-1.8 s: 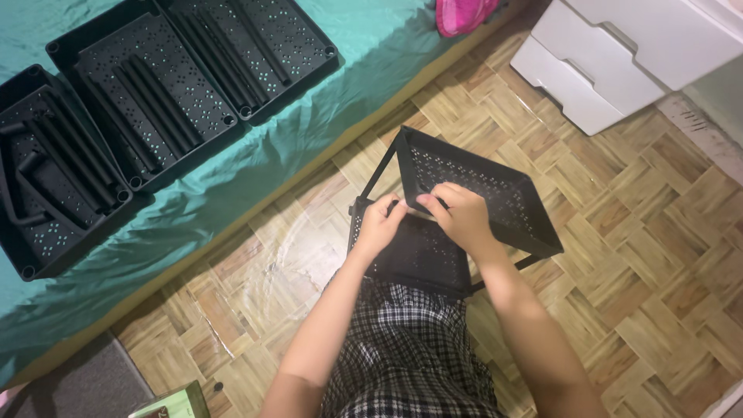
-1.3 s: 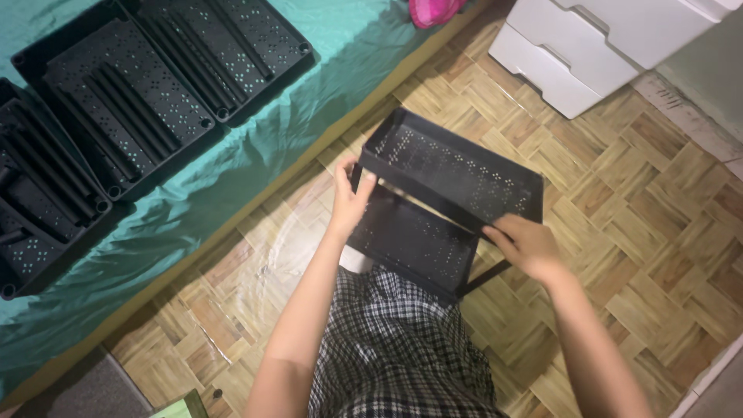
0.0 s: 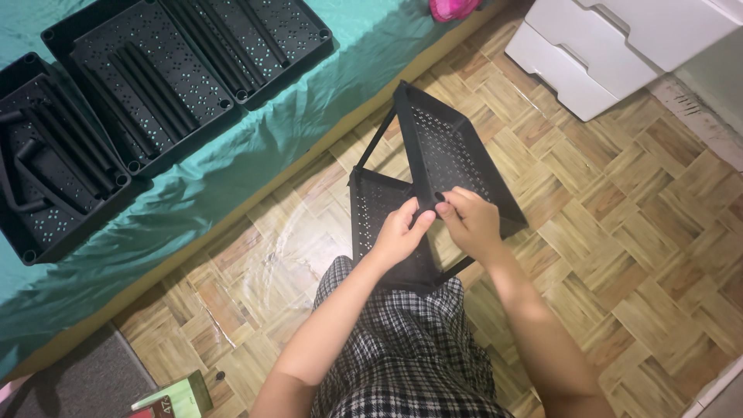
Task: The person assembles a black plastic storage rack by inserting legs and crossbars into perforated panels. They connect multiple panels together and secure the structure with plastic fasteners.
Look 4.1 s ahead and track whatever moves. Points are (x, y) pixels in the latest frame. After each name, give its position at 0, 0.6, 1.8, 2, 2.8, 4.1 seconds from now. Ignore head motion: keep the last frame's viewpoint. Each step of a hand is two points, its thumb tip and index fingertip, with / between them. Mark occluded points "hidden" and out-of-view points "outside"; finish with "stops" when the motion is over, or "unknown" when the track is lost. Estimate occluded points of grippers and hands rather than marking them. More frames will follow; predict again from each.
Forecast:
black perforated tray: (459, 157) (463, 155) (466, 155) (456, 147) (468, 158) (449, 144)
black wheeled rack base: (392, 230) (394, 216) (381, 209) (384, 217) (403, 234) (405, 227)
black rack pole: (376, 138) (386, 126) (364, 140) (355, 148) (366, 159) (363, 167)
left hand: (432, 214)/(436, 201) (425, 212)/(420, 206) (423, 218)/(424, 208) (426, 211)/(425, 198) (424, 203)/(429, 187) (425, 202)/(429, 201)
right hand: (437, 203)/(439, 200) (435, 202)/(437, 198) (434, 214)/(433, 190) (436, 196)/(436, 179) (426, 194)/(430, 182) (430, 191)/(425, 178)

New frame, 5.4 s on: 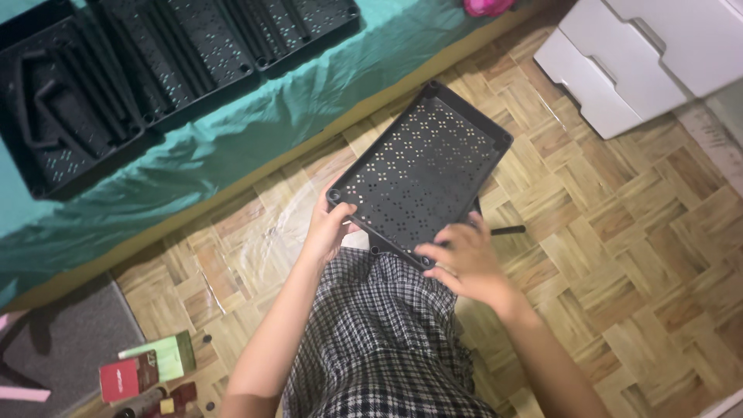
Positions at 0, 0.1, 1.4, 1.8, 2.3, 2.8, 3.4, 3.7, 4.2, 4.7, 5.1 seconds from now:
black perforated tray: (420, 174) (415, 176) (43, 274) outside outside outside stops
black wheeled rack base: (401, 242) (401, 242) (401, 242) (401, 242) (401, 242) (401, 242) (401, 242) (401, 242) (401, 242) (401, 242) (395, 223)
left hand: (352, 207)/(344, 174) (346, 214)/(337, 180) outside outside outside outside outside (12, 273)/outside (184, 258)/(163, 224) (262, 281)/(266, 259) (282, 285)/(287, 268)
right hand: (430, 269)/(427, 244) (432, 263)/(439, 227) (118, 291)/(94, 248) (61, 250)/(35, 214) (48, 233)/(37, 199) (32, 233)/(15, 200) (32, 246)/(17, 207) (100, 239)/(94, 198) (215, 246)/(211, 224) (337, 281)/(336, 258) (354, 268)/(348, 262)

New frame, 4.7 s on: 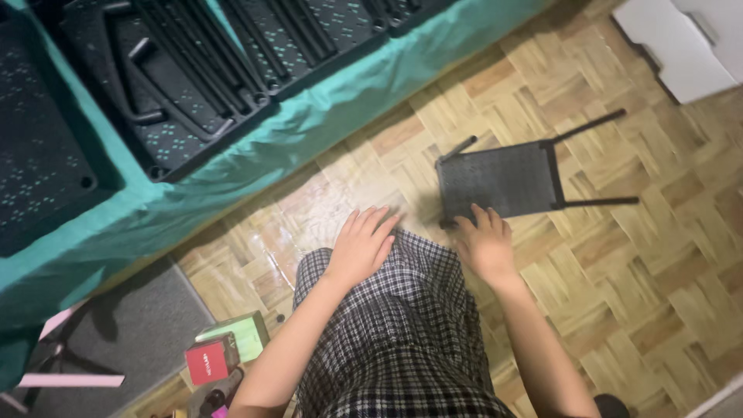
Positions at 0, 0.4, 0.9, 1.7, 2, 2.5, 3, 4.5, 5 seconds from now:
black wheeled rack base: (499, 182) (498, 187) (457, 192) (455, 195) (457, 196) (457, 190) (468, 188) (471, 182) (475, 184)
black rack pole: (448, 223) (450, 225) (457, 211) (515, 234) (516, 243) (512, 248) (524, 247) (526, 253) (513, 260)
black rack pole: (457, 150) (457, 150) (477, 115) (517, 128) (529, 139) (536, 140) (549, 140) (567, 141) (576, 171)
left hand: (392, 240)/(395, 216) (410, 245)/(414, 227) (411, 204)/(378, 183) (428, 198)/(403, 174) (433, 198)/(413, 173) (435, 196)/(409, 166) (436, 192)/(421, 162) (449, 192)/(434, 158) (455, 201)/(455, 169)
right hand: (459, 242)/(459, 217) (469, 228)/(461, 222) (487, 213)/(486, 208) (457, 244)/(463, 233) (450, 246)/(466, 240) (451, 245)/(454, 227) (453, 246)/(455, 232) (452, 245)/(461, 230) (444, 235)/(448, 247)

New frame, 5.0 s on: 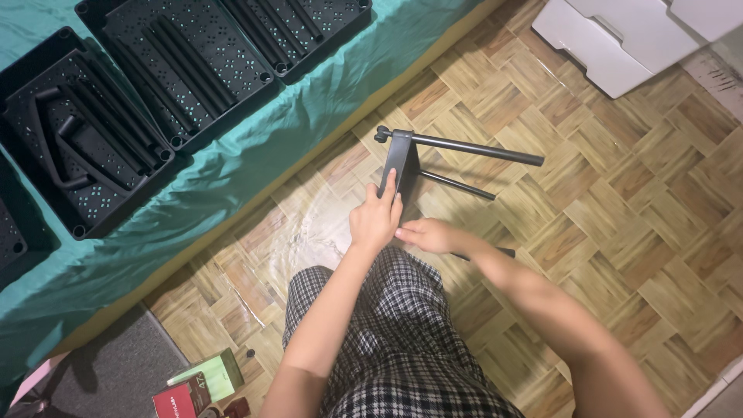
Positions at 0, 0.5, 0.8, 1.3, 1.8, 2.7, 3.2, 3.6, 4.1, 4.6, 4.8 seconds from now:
black wheeled rack base: (399, 176) (399, 172) (396, 174) (399, 177) (397, 175) (406, 176) (402, 195) (410, 193) (405, 188) (378, 165) (377, 169)
black rack pole: (464, 245) (467, 236) (464, 237) (464, 229) (464, 237) (454, 251) (433, 197) (421, 218) (421, 208) (411, 167) (408, 162)
black rack pole: (476, 149) (469, 125) (466, 134) (462, 124) (475, 135) (461, 114) (413, 123) (378, 123) (358, 131) (344, 128) (326, 152)
left hand: (399, 199)/(392, 170) (393, 193)/(383, 164) (394, 196)/(388, 169) (391, 191)/(386, 165) (395, 195)/(392, 166) (386, 194)/(377, 166) (373, 211)/(355, 179) (368, 215)/(354, 188) (364, 218)/(349, 193) (368, 214)/(344, 197) (370, 223)/(346, 213)
right hand: (396, 232)/(406, 243) (400, 239)/(400, 221) (399, 237)/(405, 233) (400, 239)/(399, 219) (398, 233)/(400, 232) (446, 207)/(432, 225) (426, 204)/(423, 185) (406, 231)/(396, 218) (405, 220)/(399, 209) (416, 179)/(423, 169) (430, 171)/(439, 163)

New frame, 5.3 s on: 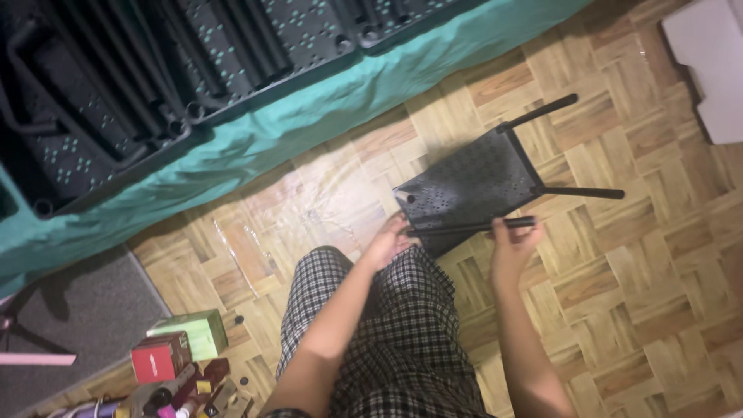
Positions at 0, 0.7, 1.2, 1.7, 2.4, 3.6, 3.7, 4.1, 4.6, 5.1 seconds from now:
black wheeled rack base: (467, 192) (467, 192) (467, 192) (472, 204) (510, 264) (527, 308) (518, 310) (520, 308) stops
black rack pole: (470, 226) (361, 217) (359, 210) (339, 214) stops
black rack pole: (404, 195) (404, 195) (404, 195) (460, 200) outside outside outside outside outside outside
left hand: (400, 218)/(405, 215) (361, 244)/(358, 225) (363, 235)/(351, 215) (413, 226)/(383, 200) (494, 248)/(484, 187) (506, 301)/(518, 257) (500, 303)/(521, 261) (494, 310)/(526, 277) (482, 294)/(524, 270) (488, 308)/(540, 302)
right hand: (497, 222)/(521, 212) (378, 218)/(379, 214) (413, 235)/(426, 234) (447, 196)/(454, 188) (536, 274)/(596, 253) (536, 291)/(569, 289) (534, 285)/(562, 288) (538, 280)/(541, 278) (549, 336)/(571, 317) (549, 324)/(523, 328)

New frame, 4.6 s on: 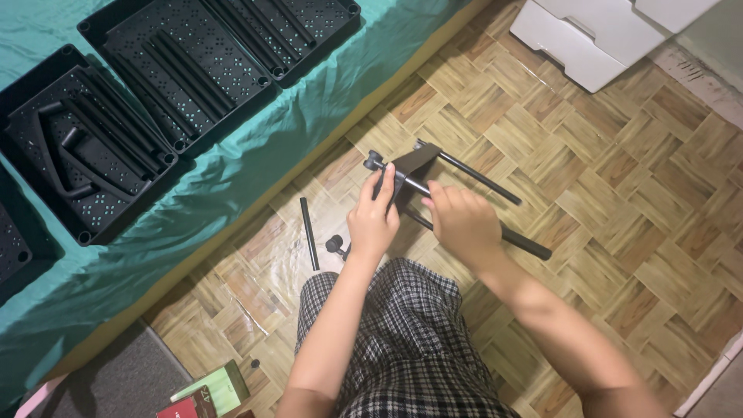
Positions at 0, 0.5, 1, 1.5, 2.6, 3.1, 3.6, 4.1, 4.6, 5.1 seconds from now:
black rack pole: (478, 221) (466, 238) (480, 222) (468, 226) (430, 203) (384, 178) (356, 186) (336, 218) (337, 225) (328, 220)
left hand: (387, 202)/(391, 165) (390, 207)/(404, 177) (395, 208)/(399, 173) (393, 209)/(406, 177) (369, 200)/(360, 165) (363, 193)/(338, 179) (362, 225)/(344, 221) (327, 247)/(325, 239) (339, 265)/(337, 249) (341, 262)/(342, 241)
right hand: (425, 202)/(432, 186) (436, 207)/(424, 219) (419, 201)/(427, 187) (436, 190)/(428, 209) (426, 213)/(417, 196) (388, 232)/(373, 211) (362, 227)/(356, 207) (339, 251)/(343, 225) (345, 268)/(337, 247) (440, 246)/(434, 234)

